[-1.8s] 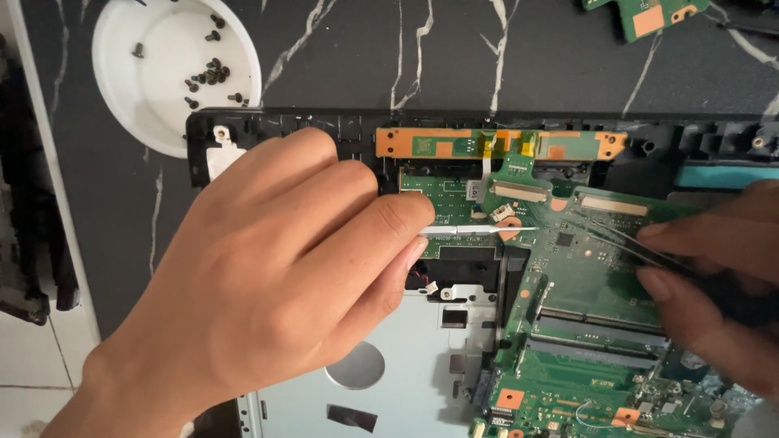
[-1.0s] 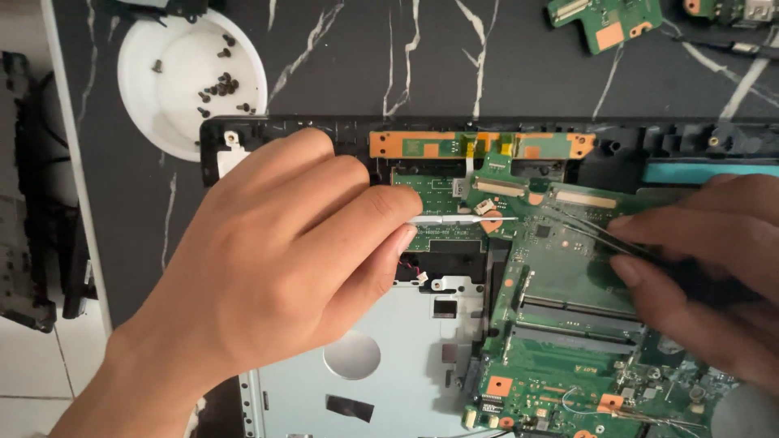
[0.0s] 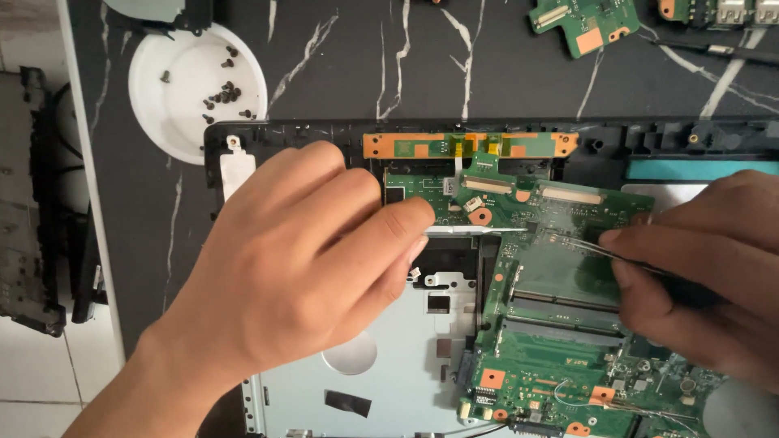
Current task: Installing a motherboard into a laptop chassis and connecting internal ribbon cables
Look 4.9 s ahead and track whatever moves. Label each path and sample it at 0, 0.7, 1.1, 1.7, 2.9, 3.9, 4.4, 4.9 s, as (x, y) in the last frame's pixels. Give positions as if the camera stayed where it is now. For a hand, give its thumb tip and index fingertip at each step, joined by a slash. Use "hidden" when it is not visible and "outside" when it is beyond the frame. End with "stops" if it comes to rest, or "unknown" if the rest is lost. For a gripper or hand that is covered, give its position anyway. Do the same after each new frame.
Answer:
black metal tweezers: (633, 260) (600, 251) (598, 252) (595, 253) (589, 253) stops
left hand: (400, 211)/(415, 214) (400, 213)/(426, 217) (402, 211)/(420, 218) (403, 215)/(423, 223) stops
right hand: (629, 279)/(614, 244) (629, 264)/(606, 240) (622, 268)/(603, 242) (615, 264)/(596, 246) (613, 269)/(594, 250) (620, 268)/(596, 241) stops

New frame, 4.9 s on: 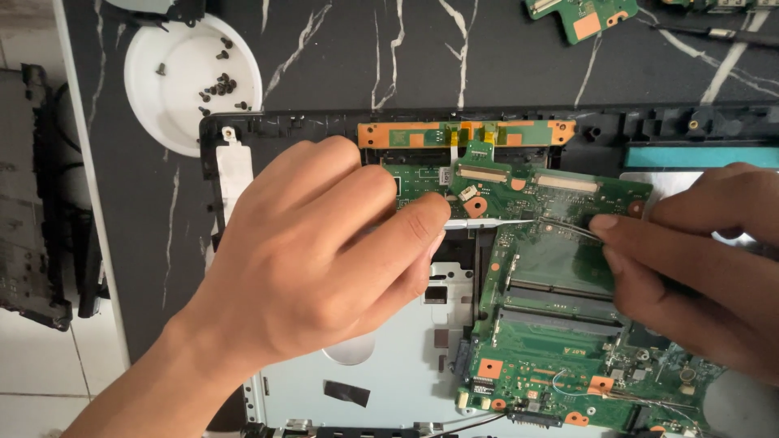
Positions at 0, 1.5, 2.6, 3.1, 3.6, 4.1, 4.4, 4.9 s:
thin silver precision screwdriver: (473, 223) (490, 238) (516, 251) stops
black metal tweezers: (600, 238) (636, 254) (653, 279) (640, 273) (637, 271) stops
left hand: (412, 206)/(431, 210) (432, 211)/(448, 223) (466, 219)/(474, 228) (473, 230)/(472, 230) (476, 230)/(475, 231) (469, 227)/(468, 236) stops
right hand: (634, 258)/(607, 231) (663, 280)/(646, 246) (682, 306)/(664, 266) (679, 306)/(653, 268) (678, 292)/(649, 271) stops

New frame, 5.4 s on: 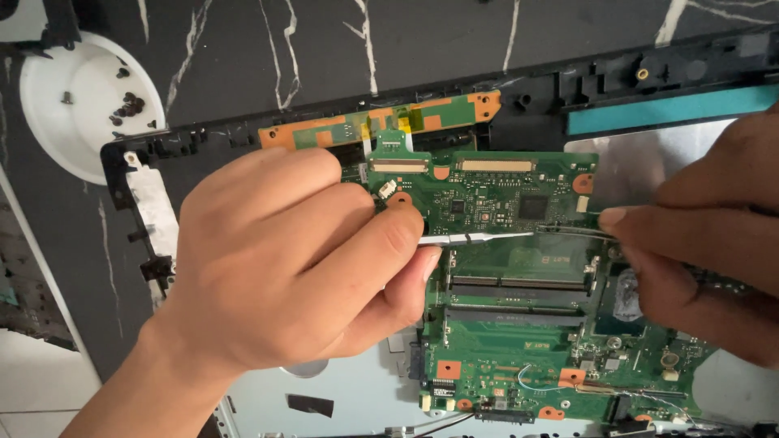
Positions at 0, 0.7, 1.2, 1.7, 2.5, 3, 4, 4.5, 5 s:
black metal tweezers: (610, 235) (609, 238) (607, 238) (612, 237) (612, 239) (609, 239) (609, 238) (611, 240) (660, 221)
right hand: (655, 251)/(624, 233) (655, 259)/(624, 237) (648, 260)/(619, 239) (649, 269)/(626, 234) (649, 265)/(626, 237) (643, 275)/(621, 235) (647, 259)/(620, 234) (650, 262)/(625, 234) (664, 241)/(636, 205)

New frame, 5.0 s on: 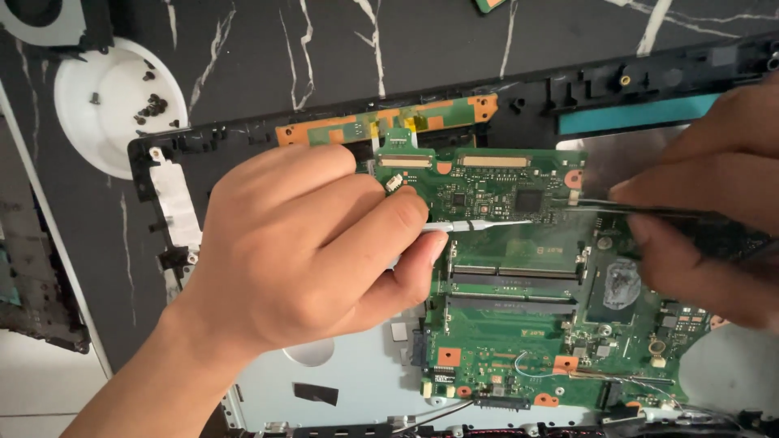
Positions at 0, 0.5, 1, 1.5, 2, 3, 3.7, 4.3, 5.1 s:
thin silver precision screwdriver: (459, 225) (458, 228) (452, 226) (447, 228) (447, 226) (440, 226) stops
black metal tweezers: (657, 212) (645, 221) (643, 222) stops
left hand: (414, 205)/(407, 216) (410, 208)/(404, 219) (409, 207)/(399, 220) (410, 209)/(388, 228) (407, 208)/(388, 226) (400, 209)/(385, 221) stops
right hand: (662, 232)/(633, 197) (671, 247)/(639, 206) (668, 248)/(636, 210) (670, 251)/(642, 214) (670, 250)/(638, 212) (670, 247)/(639, 207) (672, 244)/(641, 210) (680, 245)/(645, 212) (670, 238)/(647, 206)

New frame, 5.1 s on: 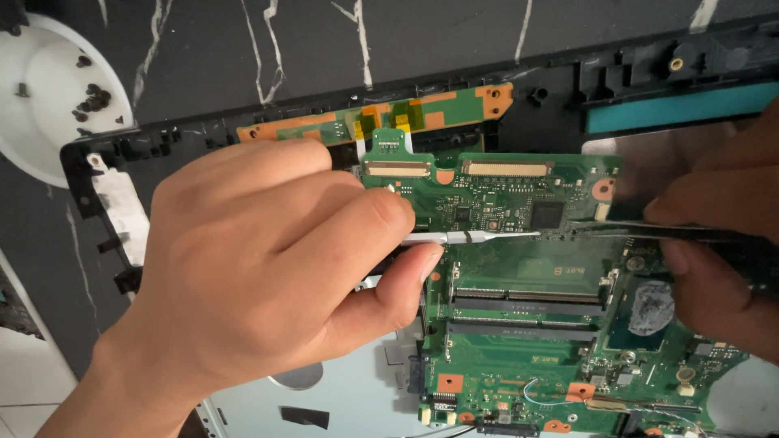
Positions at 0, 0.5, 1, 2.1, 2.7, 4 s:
black metal tweezers: (666, 231) (674, 230) (681, 232) (686, 240) (681, 235) (672, 239)
left hand: (403, 213)/(390, 228) (403, 212)/(391, 226) (407, 213)/(391, 230) (407, 218)/(382, 242) (408, 215)/(391, 235) (420, 229)/(393, 248)
right hand: (692, 243)/(671, 210) (699, 244)/(681, 213) (696, 248)/(683, 209) (703, 261)/(683, 215) (700, 255)/(676, 222) (693, 270)/(663, 229)

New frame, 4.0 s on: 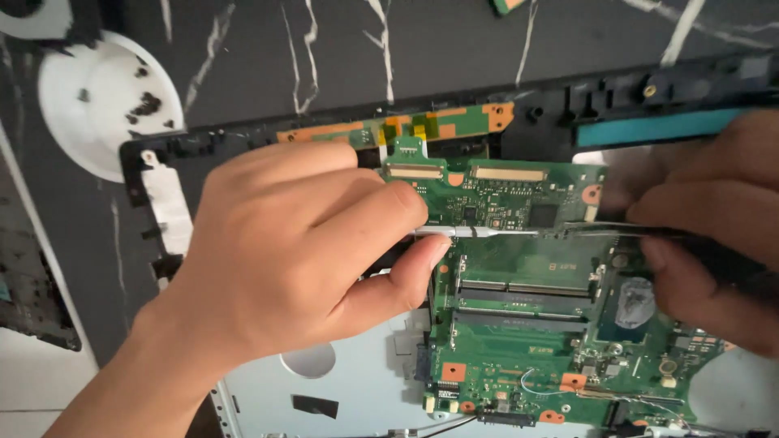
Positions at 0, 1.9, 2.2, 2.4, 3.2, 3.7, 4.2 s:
thin silver precision screwdriver: (455, 231) (508, 250) (512, 245) (508, 232) (497, 232) (498, 236) (504, 237)
black metal tweezers: (651, 231) hidden (759, 287) (764, 290) (650, 243) (637, 245) (635, 244)
left hand: (424, 214)/(401, 228) (453, 230)/(447, 240) (463, 228)/(458, 239) (452, 219)/(450, 229) (449, 217)/(461, 215) (448, 218)/(466, 215) (453, 219)/(469, 219)

